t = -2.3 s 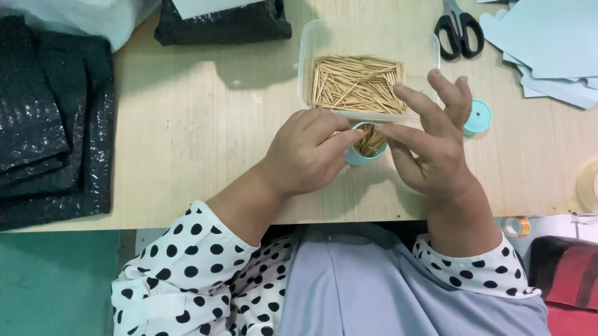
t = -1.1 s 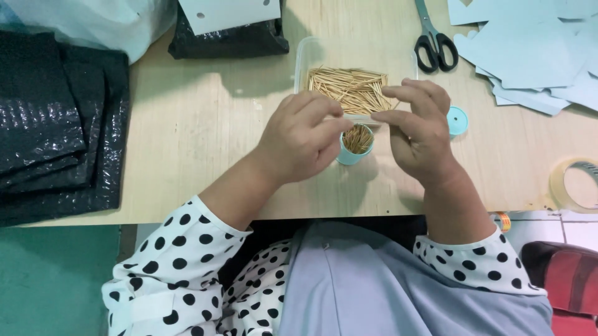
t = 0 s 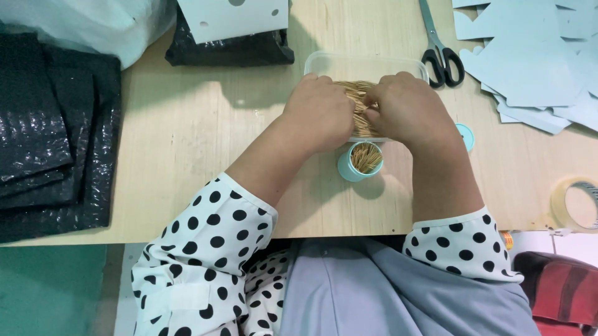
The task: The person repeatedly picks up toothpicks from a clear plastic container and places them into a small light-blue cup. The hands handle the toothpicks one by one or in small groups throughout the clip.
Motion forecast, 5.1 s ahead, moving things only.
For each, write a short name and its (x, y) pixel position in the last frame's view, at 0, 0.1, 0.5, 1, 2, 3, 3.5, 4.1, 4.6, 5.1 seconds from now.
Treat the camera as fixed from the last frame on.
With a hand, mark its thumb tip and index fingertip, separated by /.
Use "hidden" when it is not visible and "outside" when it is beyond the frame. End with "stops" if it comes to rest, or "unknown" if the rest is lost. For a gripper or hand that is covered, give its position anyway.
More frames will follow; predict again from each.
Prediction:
small bunch of wooden toothpicks: hidden hidden (359, 95) (370, 85) (378, 94) (380, 108) (379, 109) (381, 149) (378, 158) (355, 173)
left hand: (346, 115)/(336, 120) (346, 114)/(335, 120) (352, 104)/(339, 108) (363, 99)/(365, 87) (374, 99)/(383, 96) (376, 122)/(380, 125) (375, 122)/(379, 124) (384, 159)/(392, 152) (373, 165)/(379, 164) (343, 163)/(341, 170)
right hand: (366, 112)/(370, 103) (366, 111)/(374, 108) (371, 101)/(376, 103) (384, 95)/(382, 93) (398, 93)/(390, 88) (347, 148)/(391, 81) (349, 144)/(386, 87) (383, 153)/(387, 139) (384, 161)/(386, 159) (356, 161)/(367, 164)

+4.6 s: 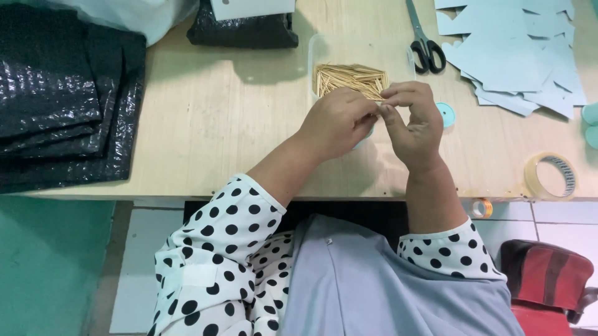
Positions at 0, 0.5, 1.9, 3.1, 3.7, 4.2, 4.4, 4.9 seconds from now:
small bunch of wooden toothpicks: (377, 105) (358, 118) hidden hidden hidden hidden hidden hidden
left hand: (373, 113)/(379, 112) (348, 101)/(346, 112) (343, 56)/(356, 54) (342, 61)/(339, 71) (348, 54)/(349, 55) (370, 56)/(372, 48) (368, 52)/(368, 51) (356, 44)/(358, 47)
right hand: (383, 104)/(385, 104) (358, 111)/(367, 114) (373, 68)/(372, 74) (357, 77)/(363, 78) (381, 55)/(380, 54) (372, 62)/(372, 60) (372, 60)/(368, 56) (366, 61)/(370, 58)

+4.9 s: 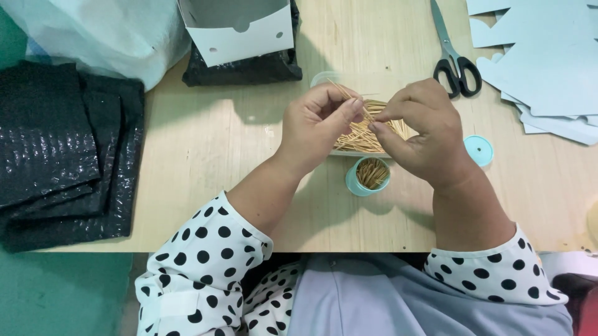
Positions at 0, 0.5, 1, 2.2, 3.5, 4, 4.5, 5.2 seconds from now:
small bunch of wooden toothpicks: (360, 106) (362, 107) (360, 114) (353, 297) (364, 190) hidden hidden hidden
left hand: (358, 101)/(361, 103) (358, 102)/(361, 108) (362, 110)/(363, 115) (357, 284)/(360, 276) (349, 177)/(367, 179) (335, 183)/(358, 190) (355, 118)/(367, 123) (353, 134)/(344, 140)
right hand: (371, 120)/(376, 117) (378, 117)/(381, 123) (360, 168)/(383, 99) (349, 312)/(353, 279) (373, 179)/(373, 183) (386, 174)/(373, 177) (388, 120)/(380, 117) (371, 135)/(381, 133)

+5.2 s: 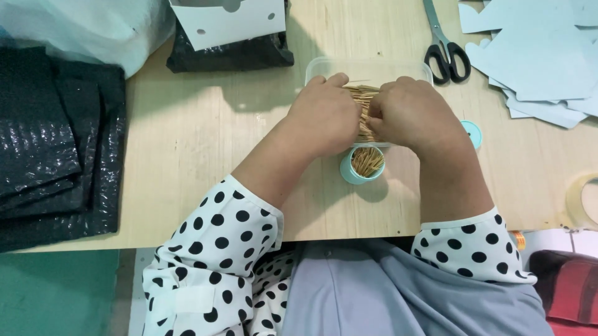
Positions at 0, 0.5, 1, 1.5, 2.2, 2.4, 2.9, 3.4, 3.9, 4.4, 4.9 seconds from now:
small bunch of wooden toothpicks: hidden (369, 100) (391, 111) (389, 113) (383, 113) (382, 114) (390, 121) (391, 133) (373, 166) (365, 163) hidden
left hand: (352, 120)/(342, 127) (354, 105)/(354, 106) (391, 126)/(392, 116) (392, 126)/(396, 115) (383, 126)/(380, 133) (383, 126)/(380, 130) (390, 132)/(392, 125) (396, 140)/(390, 141) (366, 154)/(367, 164) (355, 138)/(361, 149) (373, 150)/(360, 161)
right hand: (370, 121)/(379, 119) (376, 107)/(377, 101) (396, 106)/(396, 103) (394, 111)/(396, 104) (357, 148)/(385, 85) (355, 148)/(386, 93) (395, 117)/(395, 101) (399, 124)/(397, 126) (382, 162)/(378, 162) (369, 159)/(372, 167) (403, 152)/(380, 163)

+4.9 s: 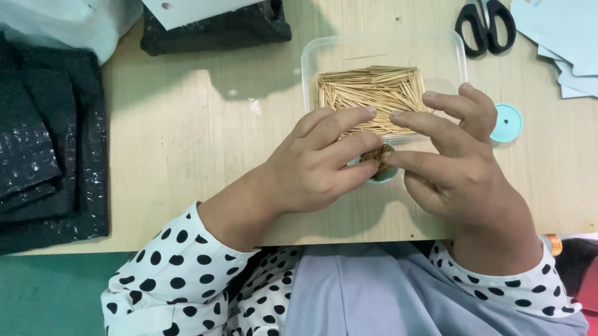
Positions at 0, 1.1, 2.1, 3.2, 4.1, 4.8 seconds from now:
small bunch of wooden toothpicks: hidden hidden (383, 67) (400, 87) (395, 81) (408, 104)
left hand: (380, 156)/(364, 166) (353, 104)/(347, 109) (369, 54)/(376, 36) (397, 83)/(408, 80) (398, 94)/(393, 101) (409, 121)/(412, 125)
right hand: (419, 151)/(390, 164) (381, 104)/(391, 96) (398, 76)/(399, 83) (407, 65)/(405, 63) (375, 154)/(416, 32) (416, 130)/(429, 66)

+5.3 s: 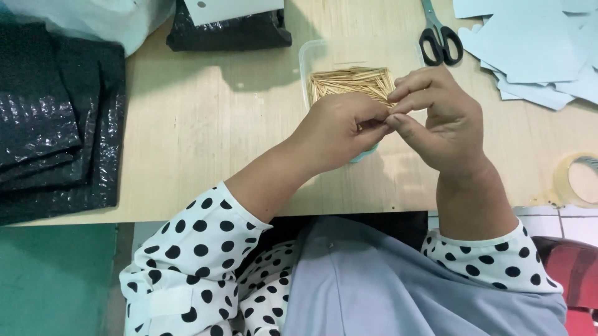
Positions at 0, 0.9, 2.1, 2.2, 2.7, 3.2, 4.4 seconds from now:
small bunch of wooden toothpicks: (388, 116) (363, 136) hidden hidden hidden hidden hidden
left hand: (392, 123)/(372, 134) (349, 143)/(359, 127) (347, 141)/(362, 119) (348, 141)/(361, 121) (348, 137)/(350, 130) (346, 81)/(351, 91) (370, 56)/(372, 40)
right hand: (390, 115)/(394, 114) (362, 133)/(363, 127) (389, 122)/(361, 125) (386, 124)/(358, 124) (390, 121)/(361, 123) (368, 88)/(370, 85) (383, 60)/(382, 59)

